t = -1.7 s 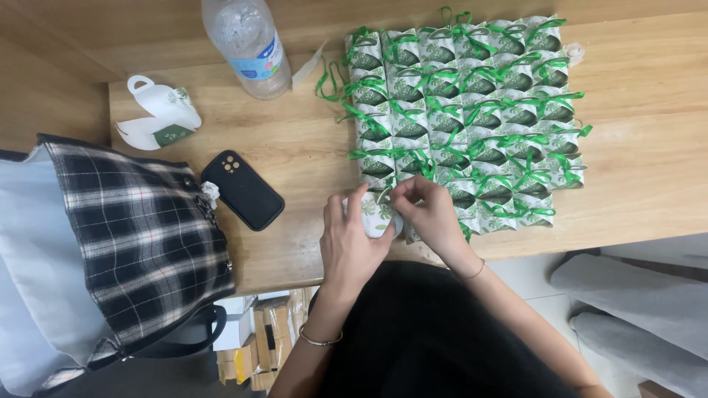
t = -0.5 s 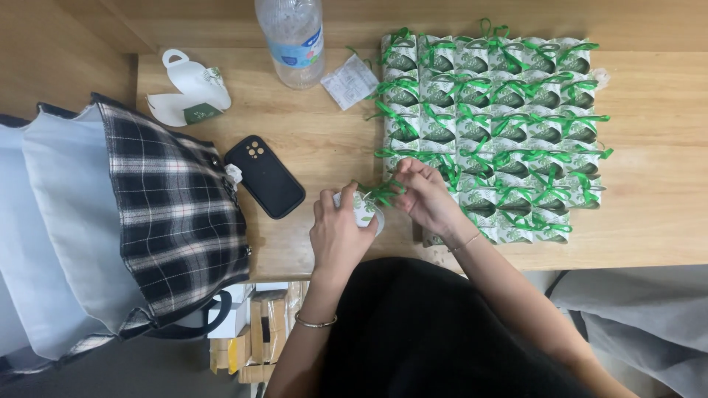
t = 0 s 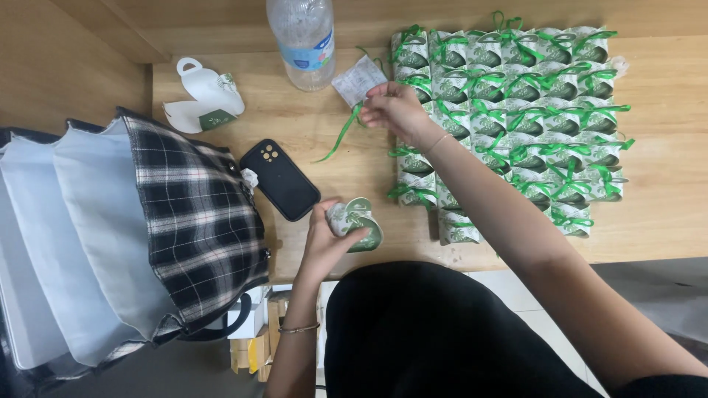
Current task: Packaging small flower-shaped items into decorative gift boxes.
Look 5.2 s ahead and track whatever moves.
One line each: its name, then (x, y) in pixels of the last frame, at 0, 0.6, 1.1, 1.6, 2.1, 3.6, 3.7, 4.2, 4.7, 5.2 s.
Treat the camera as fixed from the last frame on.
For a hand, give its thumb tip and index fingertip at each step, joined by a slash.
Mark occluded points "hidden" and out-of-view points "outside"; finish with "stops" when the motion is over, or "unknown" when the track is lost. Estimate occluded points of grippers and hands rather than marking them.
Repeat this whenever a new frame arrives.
white and green leaf-print gift box: (355, 224) (373, 187) (427, 207) (439, 211) (452, 187) (503, 177) (515, 180) (521, 186) (530, 183) (525, 165)
green ribbon: (346, 128) (335, 116) stops
left hand: (365, 230)/(337, 202) (363, 178)/(359, 165) (441, 219)/(414, 176) (440, 245)/(429, 174) (424, 208)/(423, 183) (464, 183)/(463, 163) (471, 181)/(478, 162) (480, 182)/(475, 170) (482, 194)/(480, 177) (458, 185)/(454, 171)
right hand: (370, 100)/(371, 94) (399, 188)/(395, 169) (440, 207)/(444, 193) (471, 182)/(475, 174) (470, 169)/(456, 161) (465, 193)/(552, 152) (468, 193)/(562, 156) (484, 195)/(580, 173) (514, 190)/(566, 162) (541, 173)/(509, 159)

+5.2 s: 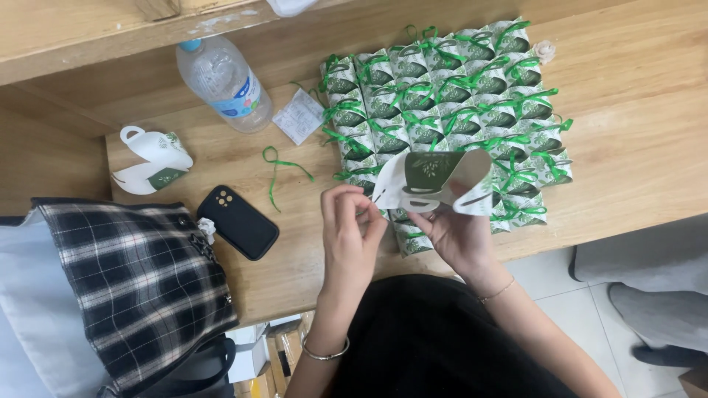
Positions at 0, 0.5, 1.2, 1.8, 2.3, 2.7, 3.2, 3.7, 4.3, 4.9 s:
white and green leaf-print gift box: (431, 184) (409, 203) (321, 220) (282, 199) (284, 193) stops
small printed plastic pouch: hidden (403, 190) (302, 221) (272, 203) (364, 207) (391, 196) (379, 190) (376, 199) (383, 198) (387, 171)
small cream flower-shaped piece: hidden (398, 201) hidden hidden (360, 200) hidden hidden hidden hidden hidden
left hand: (378, 215)/(368, 204) (379, 205)/(368, 190) (314, 226)/(315, 224) (287, 204)/(271, 205) (363, 211)/(339, 189) (408, 213)/(395, 190) (381, 193)/(371, 175) (383, 202)/(376, 179) (371, 203)/(366, 181) (362, 168)/(343, 144)
right hand: (462, 182)/(433, 173) (417, 215)/(403, 206) (373, 222)/(367, 215) (386, 236)/(377, 232) (389, 203)/(378, 201) (409, 194)/(406, 189) (412, 187)/(422, 164) (424, 186)/(416, 181) (439, 169)/(430, 174) (411, 218)/(406, 205)

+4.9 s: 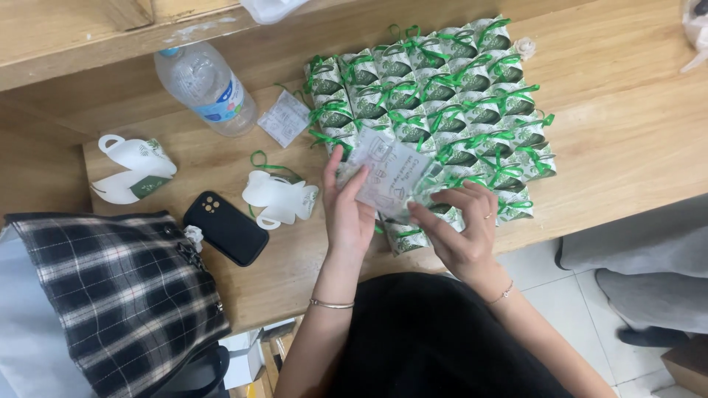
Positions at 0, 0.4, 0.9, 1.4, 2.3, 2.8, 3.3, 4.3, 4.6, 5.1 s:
small printed plastic pouch: (387, 174) (383, 167) (383, 176) (296, 185) (285, 212) (288, 216) (309, 205) (442, 179) (441, 189) (439, 204)
small cream flower-shaped piece: hidden (353, 174) (375, 199) (405, 183) (414, 177) (417, 179) (481, 174) (619, 86) (565, 82) (539, 57)
left hand: (361, 170)/(341, 146) (342, 166)/(338, 142) (356, 176)/(355, 149) (265, 185)/(252, 161) (254, 211)/(245, 190) (259, 207)/(254, 188) (285, 193)/(282, 174) (425, 165)/(419, 152) (426, 176)/(419, 162) (428, 193)/(423, 181)
right hand: (413, 221)/(409, 208) (416, 205)/(422, 197) (387, 202)/(377, 184) (416, 188)/(407, 165) (435, 174)/(418, 149) (425, 189)/(421, 154) (475, 189)/(493, 156) (632, 91)/(620, 62) (571, 87)/(567, 78) (539, 59)/(543, 55)

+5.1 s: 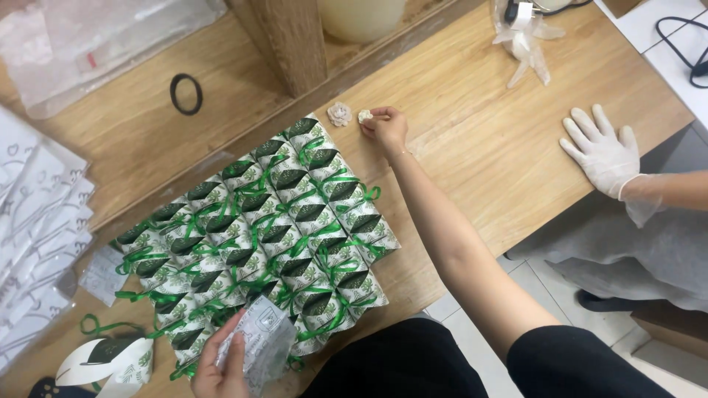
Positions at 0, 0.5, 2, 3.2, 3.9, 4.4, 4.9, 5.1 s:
small printed plastic pouch: (260, 342) (279, 299) outside outside outside (179, 395) (12, 378) (39, 330)
small printed plastic pouch: (104, 275) (104, 275) (104, 275) (66, 309) outside outside (7, 379) (37, 328)
left hand: (241, 336)/(238, 321) (248, 295)/(242, 272) outside (73, 322)/(65, 320) outside outside outside (19, 337)/(13, 338)
right hand: (365, 119)/(370, 112) (353, 180)/(360, 161) outside outside outside/(145, 386) (172, 397)/(177, 389) (231, 362)/(229, 358) (264, 380)/(262, 375)

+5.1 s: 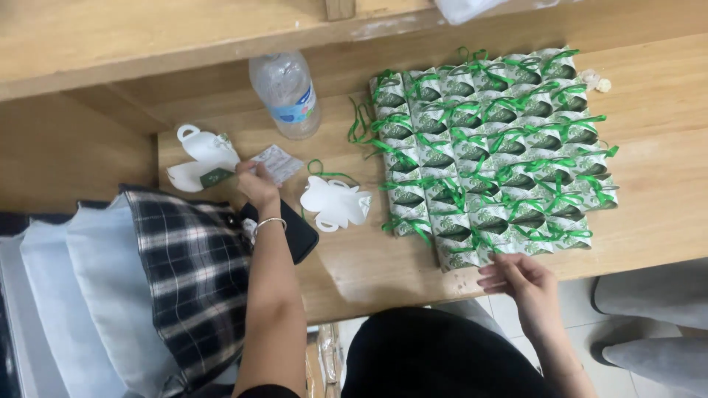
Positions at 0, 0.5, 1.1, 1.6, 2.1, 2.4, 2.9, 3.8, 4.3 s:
small printed plastic pouch: (275, 166) (287, 153) (297, 162) stops
small printed plastic pouch: (275, 164) (287, 152) (297, 161) stops
white and green leaf-print gift box: (458, 252) (458, 252) (466, 249) (492, 237) (509, 229) (505, 224) (472, 219) (501, 224) (512, 236)
green ribbon: (460, 248) (460, 248) (475, 231) (490, 214) (501, 198) (513, 192) (550, 200) (506, 195) (516, 199)
left hand: (262, 164)/(256, 164) (276, 147)/(255, 148) (416, 248)/(402, 234) (510, 253)/(468, 201) (527, 242)/(493, 193) (519, 229)/(487, 187) (468, 205)/(464, 193) (547, 240)/(466, 187) (530, 236)/(496, 211)
right hand: (507, 263)/(494, 261) (527, 295)/(515, 293) (481, 253)/(479, 245) (546, 184)/(527, 186) (553, 206)/(552, 184) (541, 202)/(544, 202) (684, 207)/(676, 221) (545, 200)/(551, 200) (567, 194)/(567, 186)

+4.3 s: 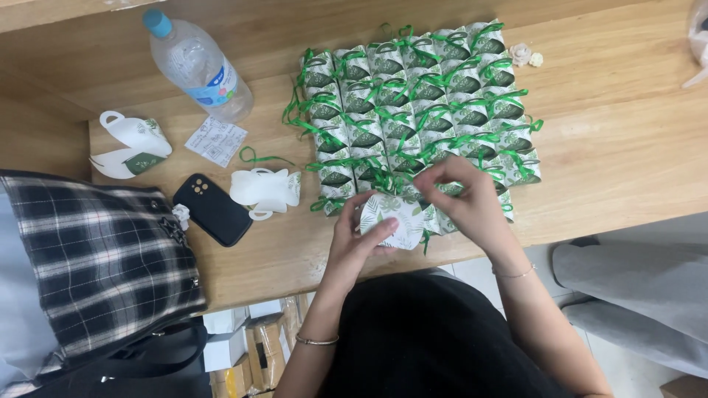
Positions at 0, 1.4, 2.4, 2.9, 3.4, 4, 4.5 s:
white and green leaf-print gift box: (391, 220) (386, 236) (272, 272) (270, 249) (340, 215) (360, 206) (361, 175)
green ribbon: (396, 184) (401, 201) (257, 111) (279, 129) stops
left hand: (391, 221)/(376, 195) (373, 221)/(385, 211) (247, 272)/(272, 245) (267, 238)/(259, 222) (360, 210)/(324, 192) (380, 208)/(346, 183) (337, 189)/(344, 154)
right hand: (423, 180)/(426, 172) (417, 219)/(419, 214) (268, 106)/(269, 106) (281, 257)/(272, 221) (363, 209)/(363, 198) (391, 181)/(392, 180) (387, 161)/(386, 134)

